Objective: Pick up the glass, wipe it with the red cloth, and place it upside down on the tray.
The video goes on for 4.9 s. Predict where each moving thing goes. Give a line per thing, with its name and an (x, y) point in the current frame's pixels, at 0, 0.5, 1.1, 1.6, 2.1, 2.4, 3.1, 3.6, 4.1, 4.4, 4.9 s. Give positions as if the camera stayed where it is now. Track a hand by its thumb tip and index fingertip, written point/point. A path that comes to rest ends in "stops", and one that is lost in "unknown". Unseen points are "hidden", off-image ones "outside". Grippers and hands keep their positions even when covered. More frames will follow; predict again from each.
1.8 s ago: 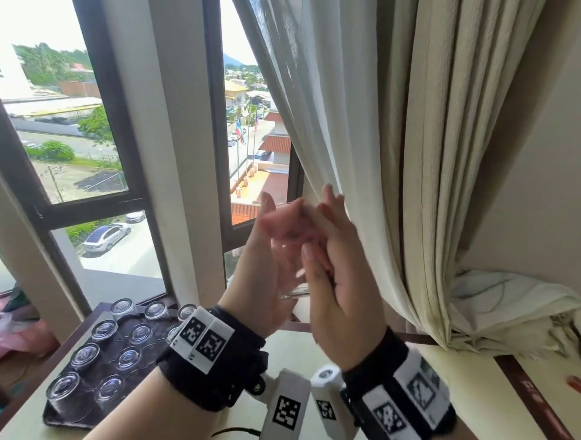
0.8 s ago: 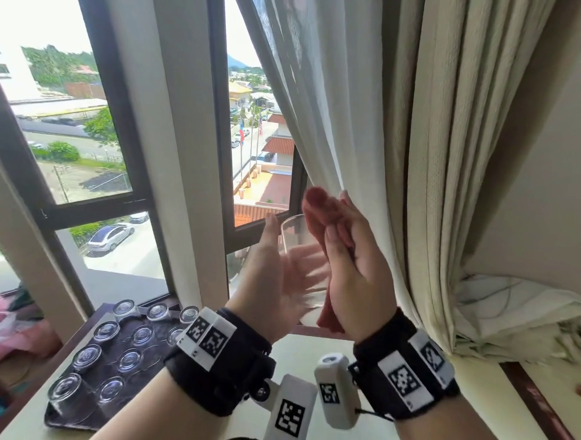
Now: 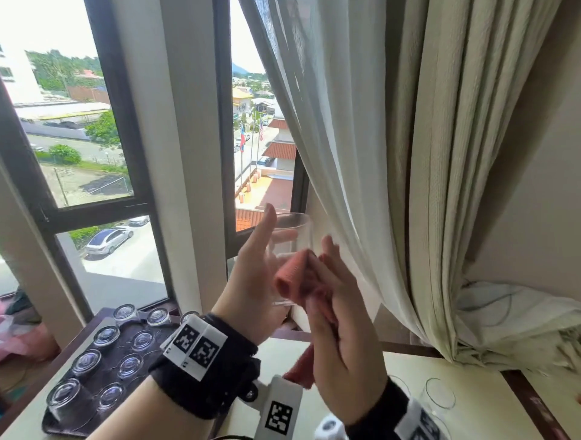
clear drinking glass: (291, 257) (289, 263) (286, 258) (289, 263) (290, 261) (292, 258) (311, 265) (310, 266) (299, 255) (331, 268) (332, 278)
red cloth: (301, 286) (290, 268) (277, 277) (284, 251) (298, 227) (317, 280) (337, 235) (339, 246) (338, 313) (374, 294) (365, 256)
left hand: (277, 210)/(306, 235) (279, 216)/(306, 242) (269, 210)/(310, 231) (289, 219)/(316, 234) (277, 211)/(321, 228) (254, 213)/(308, 243) (288, 219)/(323, 241) (284, 213)/(319, 239) (267, 211)/(308, 236) (337, 260)/(315, 233) (351, 279)/(314, 252)
right hand: (314, 298)/(310, 258) (309, 285)/(305, 245) (302, 293)/(298, 251) (308, 270)/(304, 231) (317, 245)/(310, 210) (323, 283)/(320, 246) (340, 240)/(337, 205) (340, 247)/(344, 208) (337, 306)/(330, 280) (384, 274)/(370, 260) (389, 253)/(364, 249)

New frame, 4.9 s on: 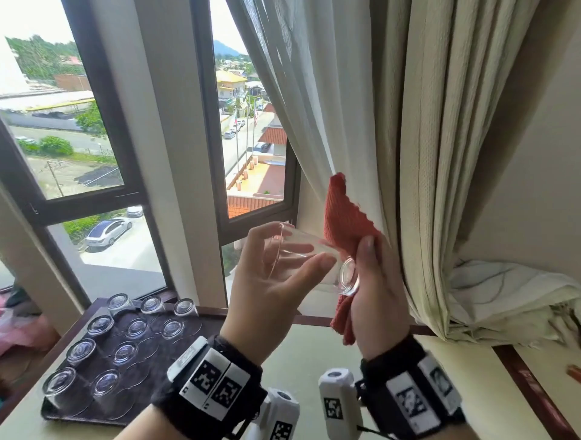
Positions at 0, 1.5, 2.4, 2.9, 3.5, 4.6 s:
clear drinking glass: (313, 259) (323, 247) (316, 276) (327, 280) (292, 272) (272, 268)
red cloth: (348, 236) (344, 293) (360, 290) (322, 288) (314, 333) (297, 317)
left hand: (331, 259)/(296, 234) (328, 244)/(299, 225) (312, 262)/(336, 273) (347, 287)/(346, 294) (298, 283)/(316, 269) (277, 269)/(296, 262)
right hand: (371, 232)/(347, 229) (366, 258)/(347, 241) (361, 326)/(347, 305) (332, 363)/(297, 302) (302, 388)/(257, 312) (293, 356)/(257, 271)

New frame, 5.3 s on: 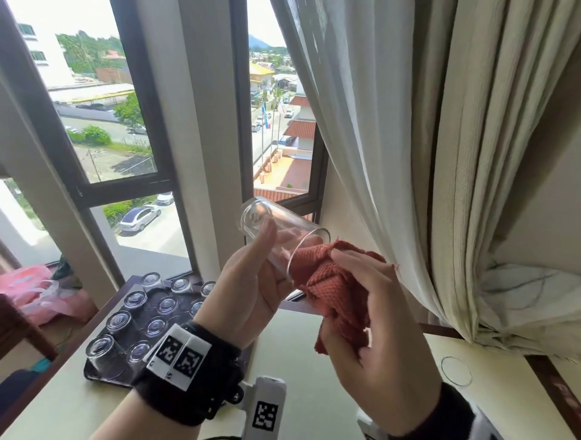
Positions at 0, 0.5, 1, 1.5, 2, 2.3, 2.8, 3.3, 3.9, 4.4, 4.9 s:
clear drinking glass: (284, 239) (298, 255) (324, 269) (327, 277) (339, 278) (333, 277) (320, 275) (322, 270) (329, 269) (296, 284) (227, 324)
red cloth: (338, 286) (329, 279) (324, 263) (327, 270) (340, 283) (327, 269) (320, 276) (312, 262) (322, 263) (309, 289) (318, 368)
left hand: (268, 216)/(308, 227) (289, 223)/(325, 258) (337, 280)/(351, 282) (336, 275)/(349, 282) (355, 291)/(359, 270) (349, 279)/(353, 288) (329, 284)/(342, 264) (335, 272)/(346, 272) (341, 266)/(342, 275) (311, 306)/(308, 277) (247, 331)/(236, 318)
right hand: (331, 316)/(330, 257) (309, 316)/(309, 281) (327, 342)/(304, 281) (335, 340)/(307, 280) (347, 349)/(328, 258) (342, 326)/(310, 278) (332, 338)/(307, 254) (321, 329)/(302, 259) (316, 316)/(298, 265) (321, 295)/(308, 294) (311, 354)/(329, 367)

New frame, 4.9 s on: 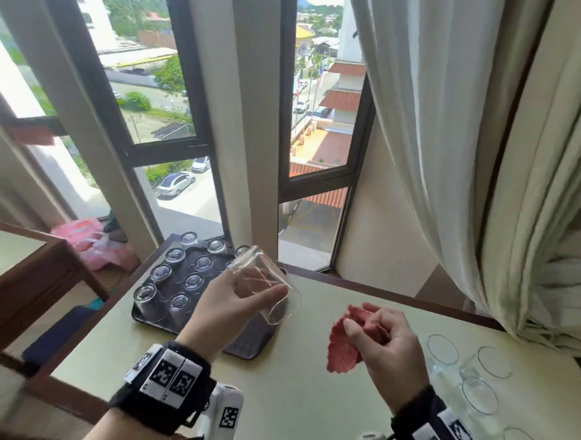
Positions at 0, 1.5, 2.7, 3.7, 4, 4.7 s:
clear drinking glass: (264, 284) (223, 300) (225, 295) stops
red cloth: (352, 337) (294, 349) (399, 385) outside (487, 334) (370, 230)
clear drinking glass: hidden (388, 379) hidden (456, 409) (441, 351) (347, 228)
left hand: (284, 293)/(273, 280) (236, 307)/(221, 291) (335, 328)/(324, 309) (462, 422)/(430, 378) (433, 345)/(404, 320) (340, 205)/(356, 214)
right hand: (346, 323)/(364, 339) (283, 352)/(291, 355) (381, 379)/(390, 380) (521, 405)/(525, 420) (513, 318)/(499, 304) (361, 252)/(374, 201)

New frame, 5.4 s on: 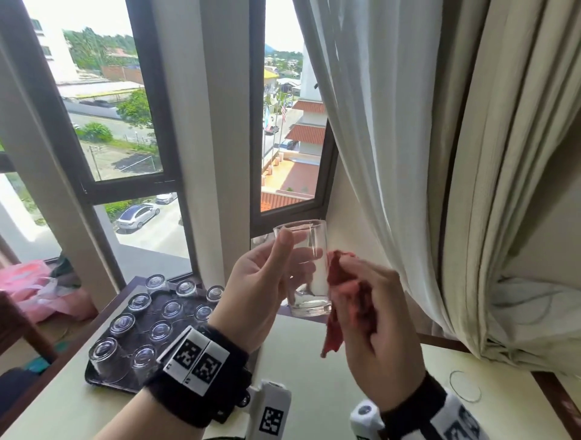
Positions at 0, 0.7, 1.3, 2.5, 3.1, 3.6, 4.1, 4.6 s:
red cloth: (347, 298) (342, 251) (313, 264) (328, 270) (346, 261) (335, 265) stops
clear drinking glass: (304, 268) (310, 270) (293, 260) (302, 245) (308, 236) (307, 235) (307, 233) (305, 226)
left hand: (291, 233)/(306, 236) (297, 219)/(331, 234) (282, 213)/(321, 230) (291, 201)/(316, 216) (277, 195)/(316, 217) (281, 195)/(318, 218) (281, 191)/(317, 219) (278, 190)/(314, 217)
right hand: (339, 297)/(339, 264) (333, 259)/(340, 226) (307, 287)/(305, 254) (325, 290)/(322, 260) (337, 254)/(338, 226) (327, 266)/(326, 238) stops

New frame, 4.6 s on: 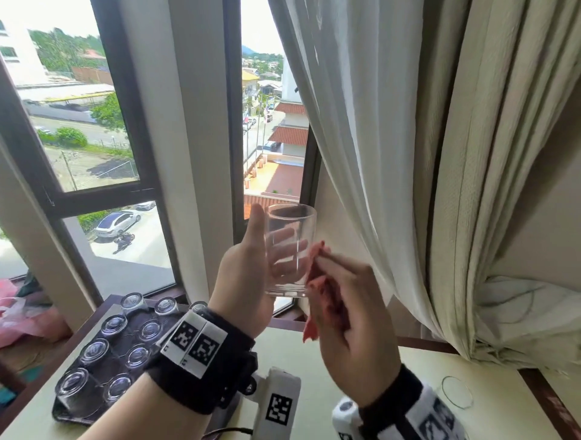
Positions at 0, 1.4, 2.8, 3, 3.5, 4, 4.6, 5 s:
red cloth: (324, 292) (310, 261) (336, 292) (340, 244) (350, 268) (349, 287) (349, 269) (344, 320)
clear drinking glass: (289, 250) (289, 260) (294, 264) (305, 261) (308, 276) (306, 275) (307, 274) (298, 272)
left hand: (258, 206)/(299, 232) (254, 213)/(316, 238) (260, 212)/(310, 234) (270, 214)/(320, 234) (285, 220)/(329, 243) (280, 219)/(313, 237) (280, 229)/(335, 258) (270, 224)/(330, 254)
right hand: (313, 291)/(315, 258) (306, 278)/(305, 244) (327, 288)/(328, 257) (330, 256)/(334, 221) (339, 268)/(341, 235) (339, 283)/(339, 253) (336, 275)/(337, 241) (333, 317)/(330, 280)

